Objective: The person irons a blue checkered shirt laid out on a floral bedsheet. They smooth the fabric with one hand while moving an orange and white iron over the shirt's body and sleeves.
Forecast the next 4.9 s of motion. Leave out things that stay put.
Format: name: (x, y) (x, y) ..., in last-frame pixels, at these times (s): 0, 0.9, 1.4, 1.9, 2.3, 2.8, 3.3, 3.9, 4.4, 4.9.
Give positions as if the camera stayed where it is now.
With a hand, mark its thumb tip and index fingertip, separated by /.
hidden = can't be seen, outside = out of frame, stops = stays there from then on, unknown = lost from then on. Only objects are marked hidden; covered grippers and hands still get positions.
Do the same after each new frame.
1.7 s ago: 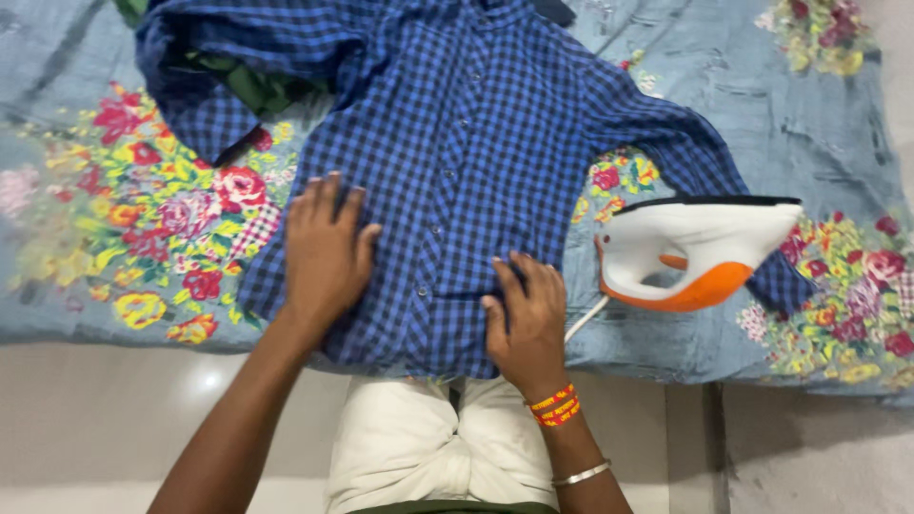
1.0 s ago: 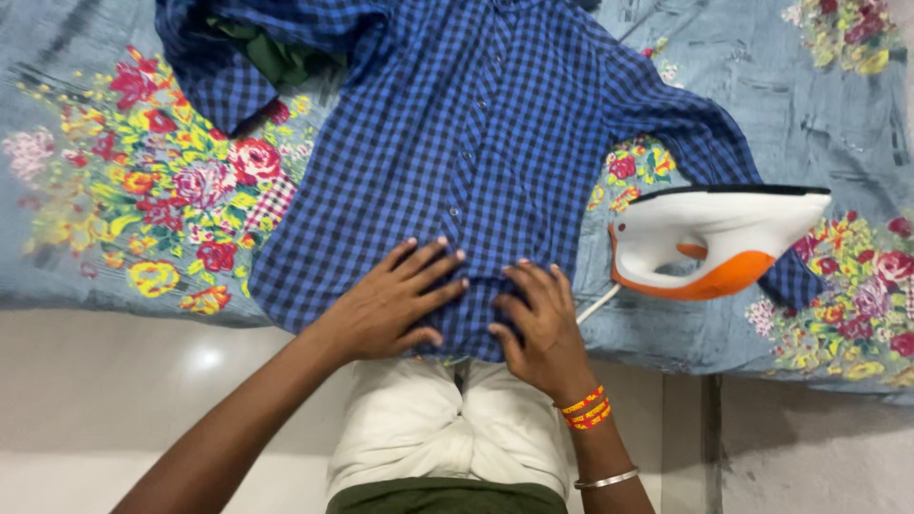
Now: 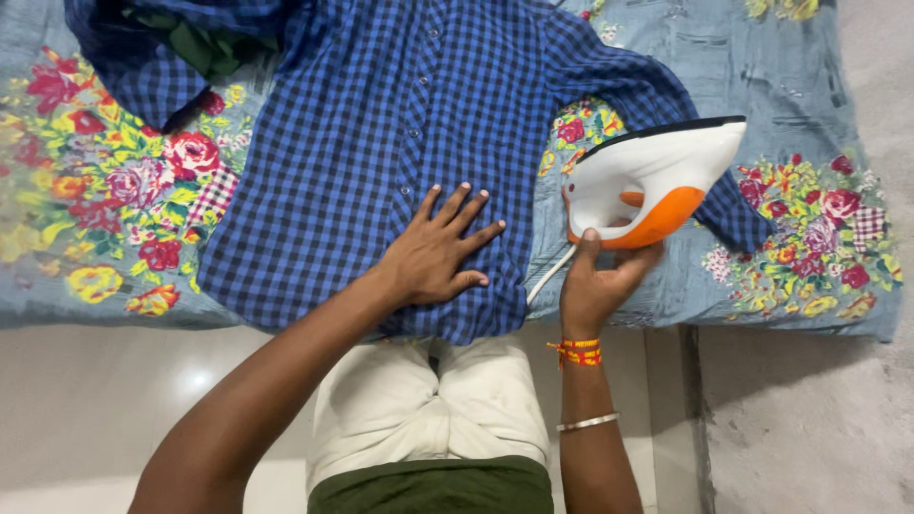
orange and white iron: (646, 186) (464, 142) (460, 152) (500, 236) (495, 128) (427, 248) (466, 237) (445, 205) (474, 224) (506, 200)
left hand: (491, 281)/(502, 219) (418, 179)/(413, 127) (415, 170)/(416, 127) (427, 179)/(414, 128) (426, 185)/(415, 130) (418, 182)/(412, 131) (419, 179)/(411, 129) (397, 240)/(392, 183) (383, 234)/(386, 183) (384, 232)/(388, 179)
right hand: (591, 232)/(652, 225) (484, 120)/(499, 73) (481, 137)/(485, 92) (525, 227)/(540, 181) (519, 87)/(532, 48) (453, 257)/(460, 207) (495, 231)/(505, 181) (465, 208)/(489, 146) (492, 211)/(510, 159) (525, 180)/(539, 130)

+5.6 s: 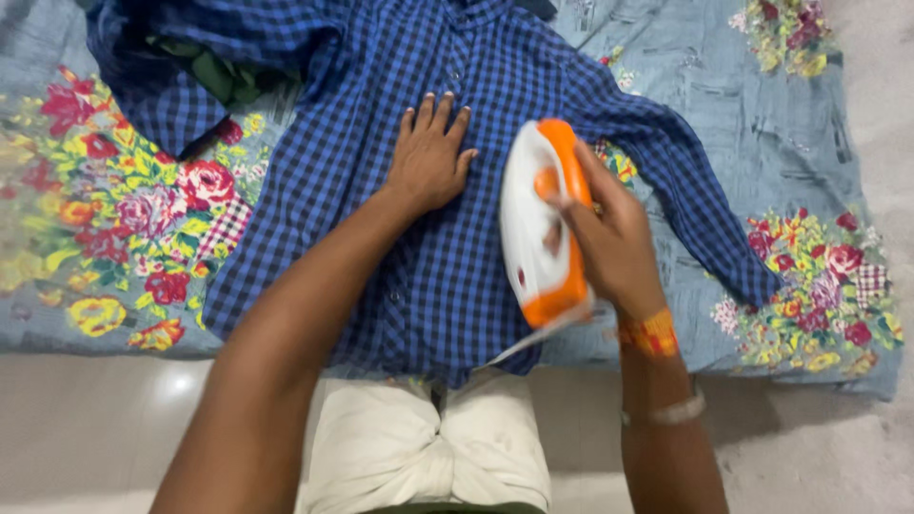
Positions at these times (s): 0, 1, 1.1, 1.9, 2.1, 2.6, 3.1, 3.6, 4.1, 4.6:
orange and white iron: (544, 221) (523, 155) (540, 123) (543, 205) (560, 158) (548, 176) (579, 89) (599, 165) (545, 156) (510, 194)
left hand: (471, 154)/(463, 108) (457, 155)/(458, 112) (457, 157)/(455, 116) (502, 133)/(506, 92) (509, 137)/(512, 95) (508, 139)/(514, 96) (507, 138)/(511, 98) (511, 134)/(511, 92) (476, 142)/(477, 98) (474, 147)/(480, 94)
right hand: (559, 202)/(569, 146) (542, 128)/(560, 89) (562, 87)/(582, 51) (564, 186)/(579, 144) (580, 138)/(597, 97) (563, 155)/(578, 116) (605, 59)/(620, 17) (618, 140)/(642, 98) (570, 131)/(587, 90) (528, 179)/(539, 131)

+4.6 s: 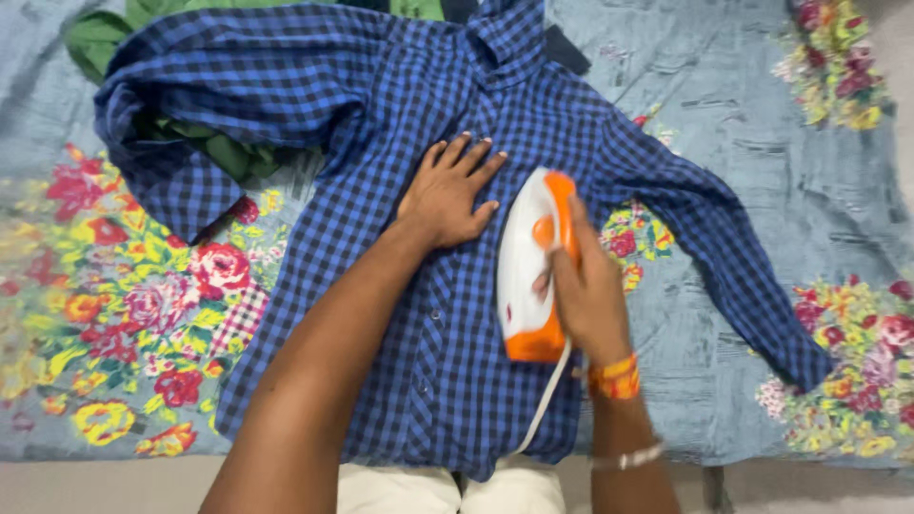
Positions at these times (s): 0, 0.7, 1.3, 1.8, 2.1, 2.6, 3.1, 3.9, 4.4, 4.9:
orange and white iron: (536, 264) (520, 241) (545, 176) (585, 130) (560, 246) (573, 173) (537, 180) (551, 241) (539, 309) (531, 218)
left hand: (494, 204)/(501, 148) (477, 186)/(490, 150) (483, 195)/(497, 152) (491, 180)/(492, 140) (495, 178)/(500, 152) (536, 120)/(534, 80) (492, 181)/(490, 135) (472, 167)/(479, 125) (466, 183)/(477, 160) (455, 252)/(465, 211)
right hand: (556, 251)/(567, 197) (547, 226)/(557, 168) (569, 145)/(581, 102) (618, 97)/(627, 42) (586, 219)/(596, 170) (586, 154)/(610, 112) (551, 157)/(564, 109) (578, 205)/(591, 153) (559, 283)/(565, 232) (550, 174)/(559, 126)

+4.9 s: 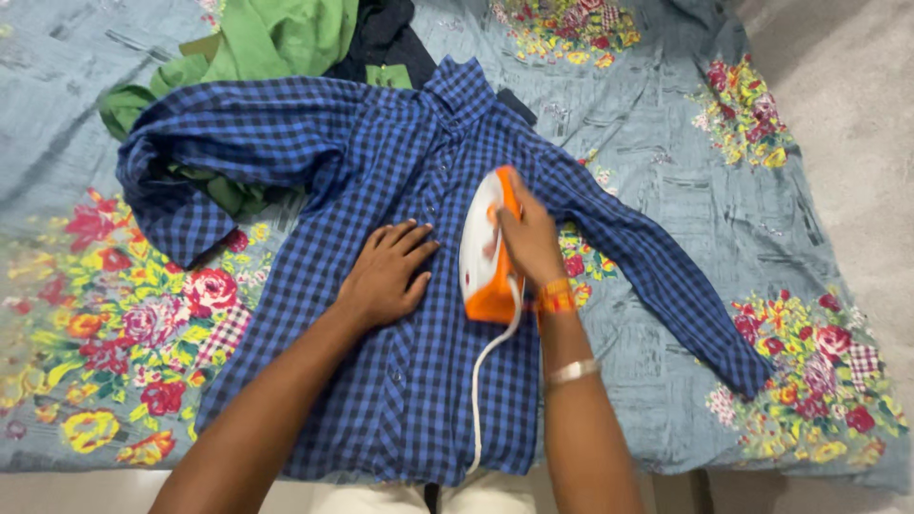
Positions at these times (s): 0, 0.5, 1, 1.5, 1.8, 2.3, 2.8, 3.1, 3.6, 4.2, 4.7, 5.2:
orange and white iron: (490, 244) (481, 223) (464, 301) (459, 297) (467, 244) (502, 342) (455, 256) (446, 289) (442, 300) (495, 382) (545, 394) (512, 392)
left hand: (428, 278)/(435, 243) (417, 279)/(433, 247) (417, 279)/(428, 234) (417, 274)/(428, 235) (419, 274)/(427, 234) (425, 274)/(424, 235) (412, 275)/(420, 227) (410, 272)/(417, 223) (405, 267)/(417, 226) (424, 280)/(432, 254) (493, 457)/(505, 397) (430, 321)/(434, 275)
right hand: (500, 206)/(506, 170) (491, 186)/(496, 154) (471, 276)/(478, 235) (465, 270)/(471, 234) (476, 207)/(483, 170) (511, 307)/(522, 265) (463, 216)/(471, 179) (453, 254)/(464, 214) (449, 265)/(453, 224) (517, 367)/(524, 308) (562, 372)/(575, 312) (527, 370)/(534, 310)

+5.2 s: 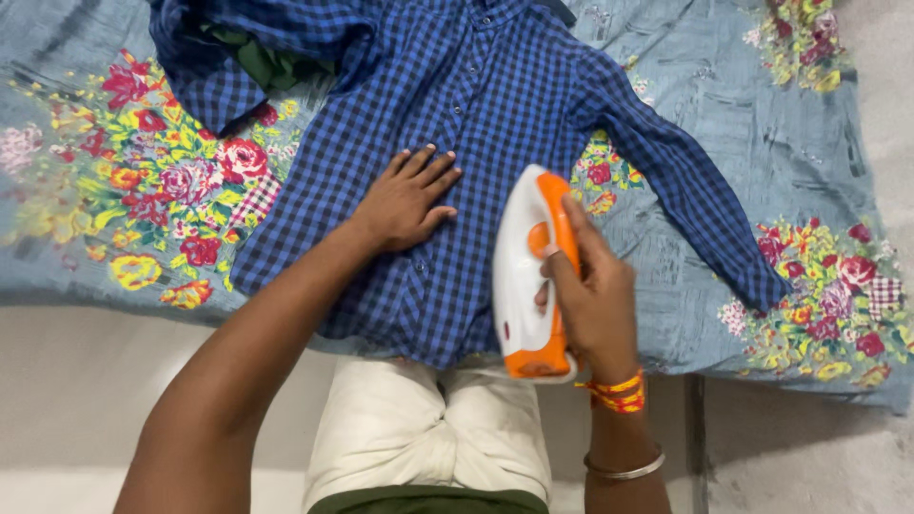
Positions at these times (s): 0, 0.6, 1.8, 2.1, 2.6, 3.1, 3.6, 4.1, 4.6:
orange and white iron: (533, 273) (508, 215) (470, 201) (474, 229) (539, 276) (586, 287) (583, 282) (500, 175) (492, 163)
left hand: (454, 214)/(461, 170) (446, 212)/(452, 171) (425, 210)/(441, 162) (422, 210)/(439, 171) (436, 219)/(451, 191) (503, 350)/(527, 314) (491, 355)/(524, 323) (445, 179)/(443, 129) (443, 177)/(453, 139)
right hand: (551, 251)/(564, 195) (522, 174)/(533, 137) (472, 159)/(494, 126) (483, 193)/(506, 158) (570, 258)/(597, 208) (613, 267)/(647, 212) (602, 259)/(633, 200) (504, 134)/(518, 96) (501, 119)/(522, 80)

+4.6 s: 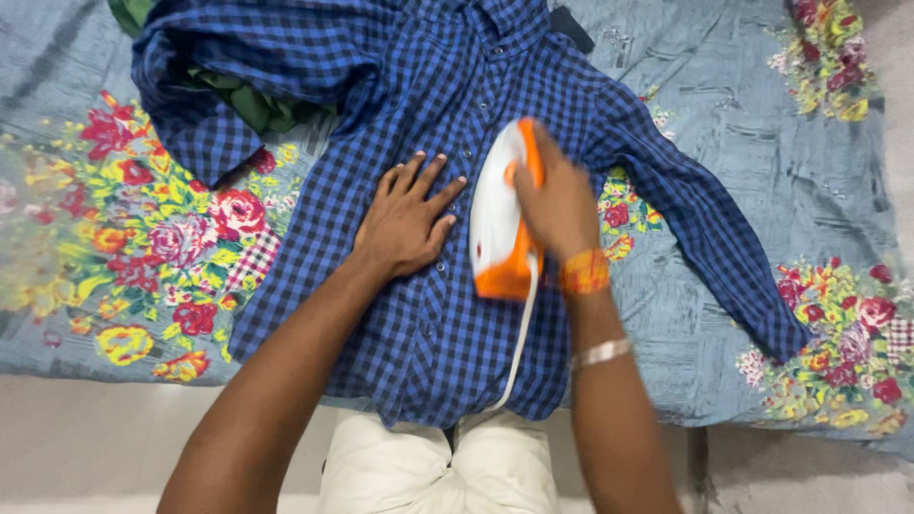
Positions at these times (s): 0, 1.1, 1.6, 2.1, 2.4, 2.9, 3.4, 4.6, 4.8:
orange and white iron: (506, 210) (532, 259) (532, 320) (527, 187) (531, 187) (488, 269) (562, 225) (485, 329) (497, 291)
left hand: (452, 220)/(462, 178) (450, 223)/(461, 179) (448, 221)/(459, 177) (451, 226)/(462, 181) (449, 221)/(461, 176) (446, 220)/(456, 175) (448, 216)/(458, 172) (441, 277)/(451, 232) (442, 274)/(454, 229)
right hand: (516, 165)/(539, 121) (551, 221)/(576, 181) (545, 290)/(573, 241) (527, 166)/(574, 111) (499, 244)/(556, 186) (483, 332)/(513, 265) (550, 261)/(595, 202) (475, 393)/(508, 328) (489, 340)/(521, 282)

